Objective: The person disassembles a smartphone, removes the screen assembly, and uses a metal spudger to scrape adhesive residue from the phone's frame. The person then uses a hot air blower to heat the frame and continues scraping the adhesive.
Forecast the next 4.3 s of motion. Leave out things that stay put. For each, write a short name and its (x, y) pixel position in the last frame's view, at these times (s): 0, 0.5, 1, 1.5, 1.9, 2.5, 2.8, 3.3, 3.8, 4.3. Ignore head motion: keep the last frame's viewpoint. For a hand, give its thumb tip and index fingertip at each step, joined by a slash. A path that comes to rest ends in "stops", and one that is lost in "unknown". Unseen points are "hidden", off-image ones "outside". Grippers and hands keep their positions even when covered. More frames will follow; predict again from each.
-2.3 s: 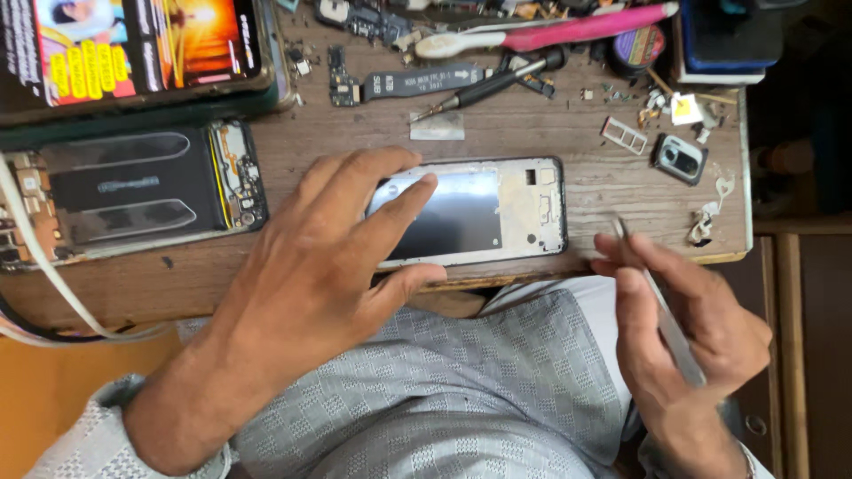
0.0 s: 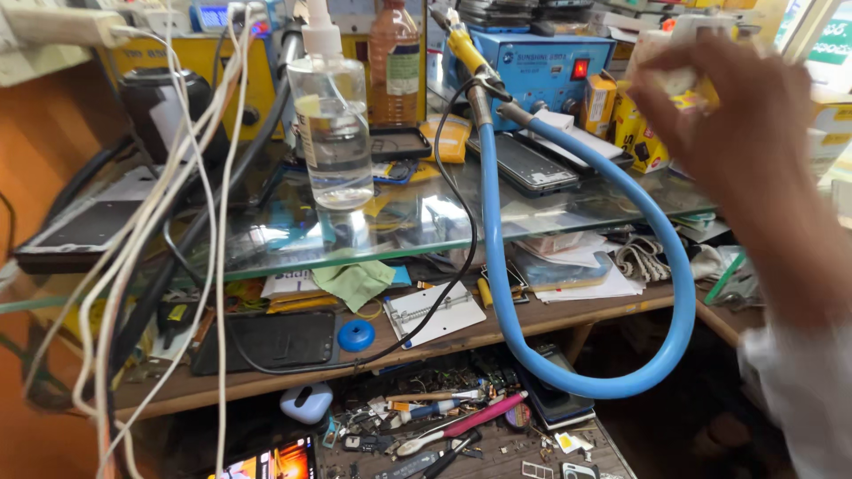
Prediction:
right hand: (626, 103)/(654, 85) (592, 33)/(607, 23) unknown

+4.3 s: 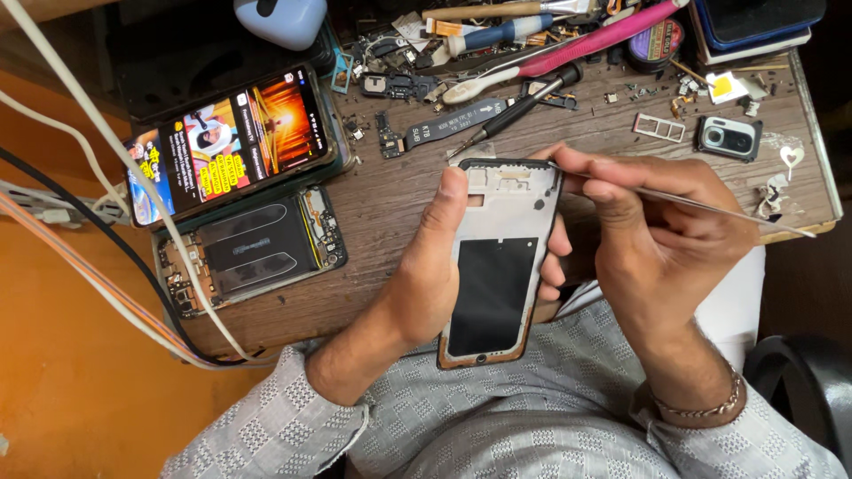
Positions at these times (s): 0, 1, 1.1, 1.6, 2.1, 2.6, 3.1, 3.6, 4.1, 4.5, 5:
curved metal tweezers: (686, 202) (726, 197) (747, 203) (625, 194) (547, 192) (550, 186) (621, 150) outside (758, 209) (613, 237) (599, 237)
left hand: (441, 173)/(551, 183) (433, 161)/(554, 156) (434, 162)/(551, 151) (446, 163)/(557, 205) (440, 152)/(560, 195) (441, 151)/(562, 195) (441, 151)/(560, 203) (442, 152)/(560, 158) (447, 154)/(566, 167) (445, 163)/(559, 165) (456, 169)/(557, 171)
right hand: (600, 173)/(611, 166) (648, 171)/(639, 167) (666, 171)/(650, 163) (555, 174)/(564, 154) (543, 162)/(563, 147) (552, 157)/(571, 135) (612, 148)/(618, 136) (741, 147)/(691, 152) (719, 215)/(673, 167) (554, 234)/(573, 230) (543, 233)/(561, 236)

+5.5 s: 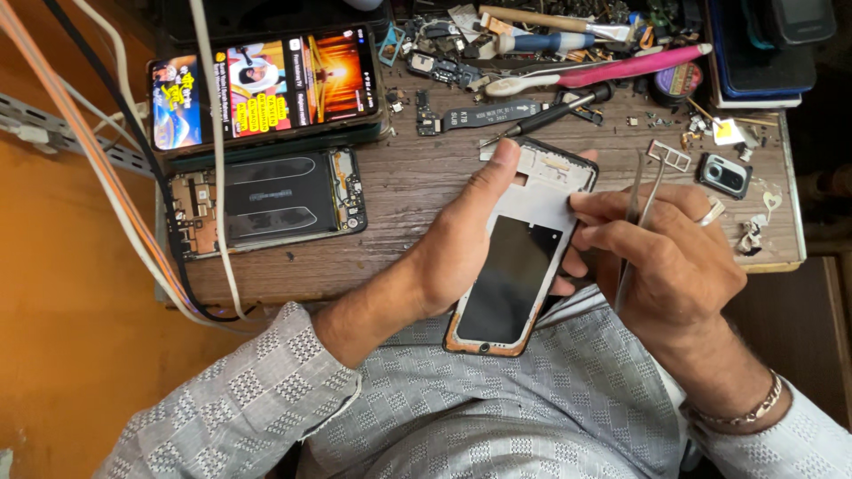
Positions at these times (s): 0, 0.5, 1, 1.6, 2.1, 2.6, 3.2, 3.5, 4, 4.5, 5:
curved metal tweezers: (635, 230) (627, 229) (647, 236) (634, 243) (621, 236) (633, 238) (656, 242) (644, 233) (635, 233) stops
left hand: (499, 143)/(590, 161) (507, 147)/(589, 164) (507, 149)/(596, 168) (506, 151)/(591, 176) (501, 147)/(583, 195) (500, 149)/(588, 177) (495, 143)/(592, 174) (495, 148)/(585, 176) (501, 150)/(579, 205) (493, 150)/(585, 183) (499, 146)/(587, 189)
right hand: (568, 224)/(600, 222) (570, 213)/(594, 226) (582, 214)/(611, 231) (566, 218)/(601, 239) (549, 222)/(582, 235) (566, 221)/(599, 239) (581, 213)/(613, 232) (576, 208)/(609, 230) (579, 204)/(606, 229) (576, 207)/(609, 230) (582, 211)/(611, 230)

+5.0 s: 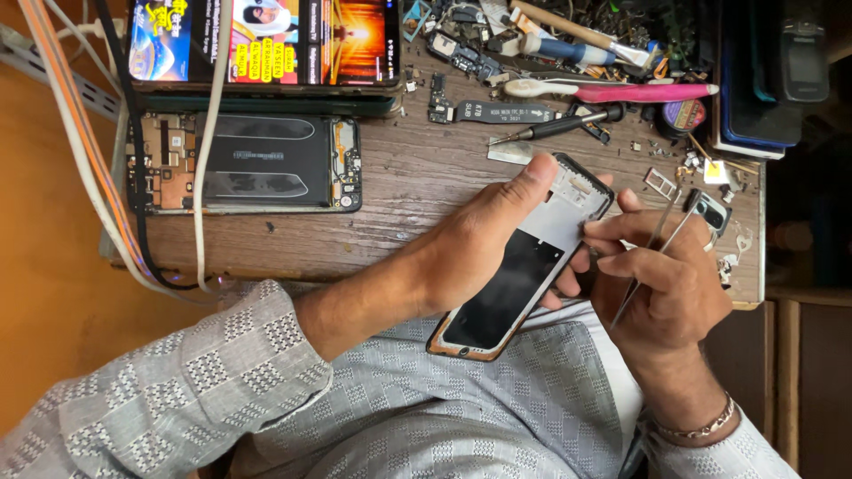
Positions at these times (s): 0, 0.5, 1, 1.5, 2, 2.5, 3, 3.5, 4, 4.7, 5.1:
silver phone frame with black panel: (522, 258) (541, 267) (555, 274) (557, 273) (557, 268) (557, 265) (563, 266) (562, 265) (559, 265) stops
curved metal tweezers: (647, 259) (698, 240) (698, 244) (693, 245) (694, 244) (695, 248) (663, 252) (655, 250) (648, 251) stops
left hand: (535, 149)/(600, 208) (544, 163)/(607, 241) (560, 180)/(607, 263) (556, 180)/(605, 258) (557, 178)/(608, 254) (555, 175)/(616, 214) (582, 191)/(624, 166) (582, 175)/(617, 167) (572, 181)/(616, 165) (565, 171)/(610, 165) (565, 169)/(608, 165)
right hand: (593, 229)/(623, 253) (631, 238)/(643, 167) (628, 245)/(625, 201) (622, 247)/(621, 204) (628, 250)/(622, 201) (607, 245)/(654, 175) (598, 243)/(600, 207) (599, 235)/(596, 202) (595, 239)/(593, 207) (597, 231)/(590, 202) (591, 236)/(589, 203)

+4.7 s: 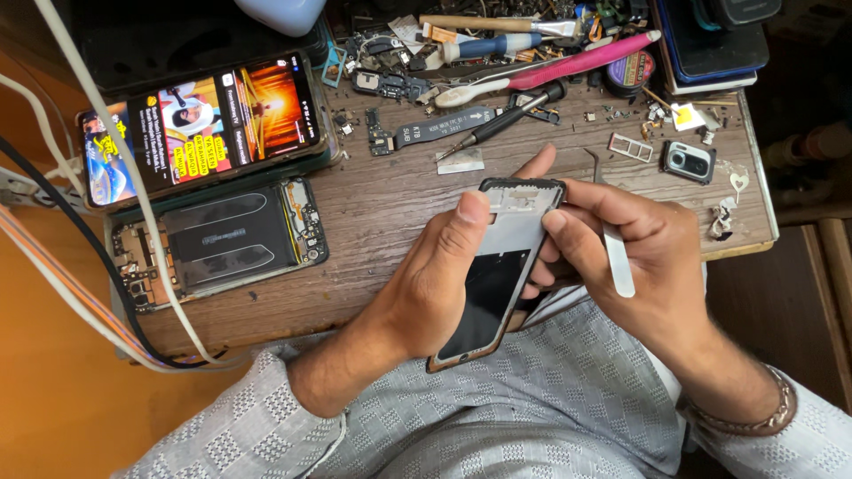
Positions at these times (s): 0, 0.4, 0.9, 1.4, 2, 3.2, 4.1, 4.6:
curved metal tweezers: (610, 226) (607, 229) (608, 231) (600, 229) (607, 226) (608, 231) (618, 214) (663, 208)
left hand: (467, 193)/(542, 158) (467, 192)/(541, 158) (461, 190)/(538, 158) (456, 186)/(537, 152) (457, 177)/(537, 149) (459, 181)/(535, 149) (454, 174)/(535, 146) (452, 174)/(535, 147)
right hand: (556, 221)/(545, 193) (549, 229)/(542, 195) (554, 217)/(538, 200) (545, 214)/(535, 200) (548, 221)/(535, 196) (557, 204)/(538, 214) (558, 203)/(548, 181) (599, 178)/(580, 170)

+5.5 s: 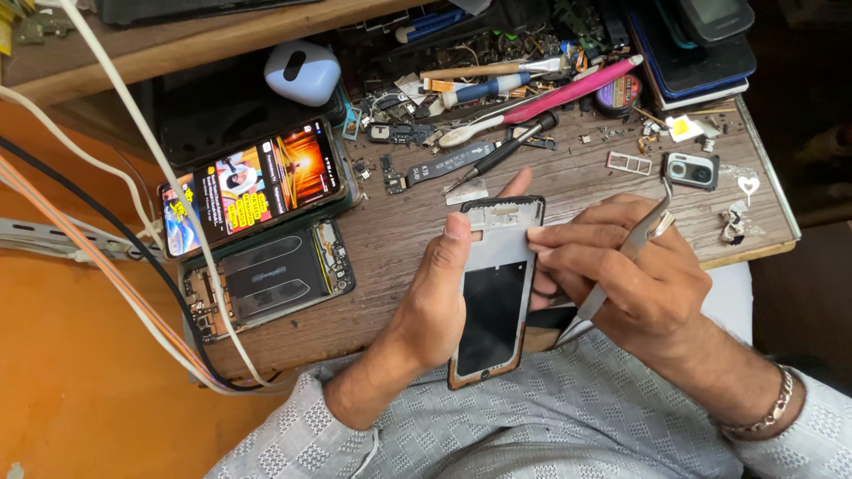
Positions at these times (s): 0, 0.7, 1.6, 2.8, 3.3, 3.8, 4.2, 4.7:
curved metal tweezers: (626, 255) (618, 264) (625, 270) (624, 260) (722, 252) (788, 262) (687, 299) (665, 185)
left hand: (450, 216)/(524, 180) (445, 216)/(525, 181) (444, 217)/(522, 178) (447, 219)/(522, 181) (440, 222)/(524, 178) (413, 209)/(526, 162) (415, 209)/(527, 168) (422, 197)/(522, 176)
right hand: (538, 265)/(559, 256) (528, 277)/(539, 252) (538, 266)/(546, 245) (556, 266)/(557, 255) (571, 261)/(597, 250) (664, 344)/(638, 297) (667, 273)/(668, 228) (588, 189)/(597, 170)

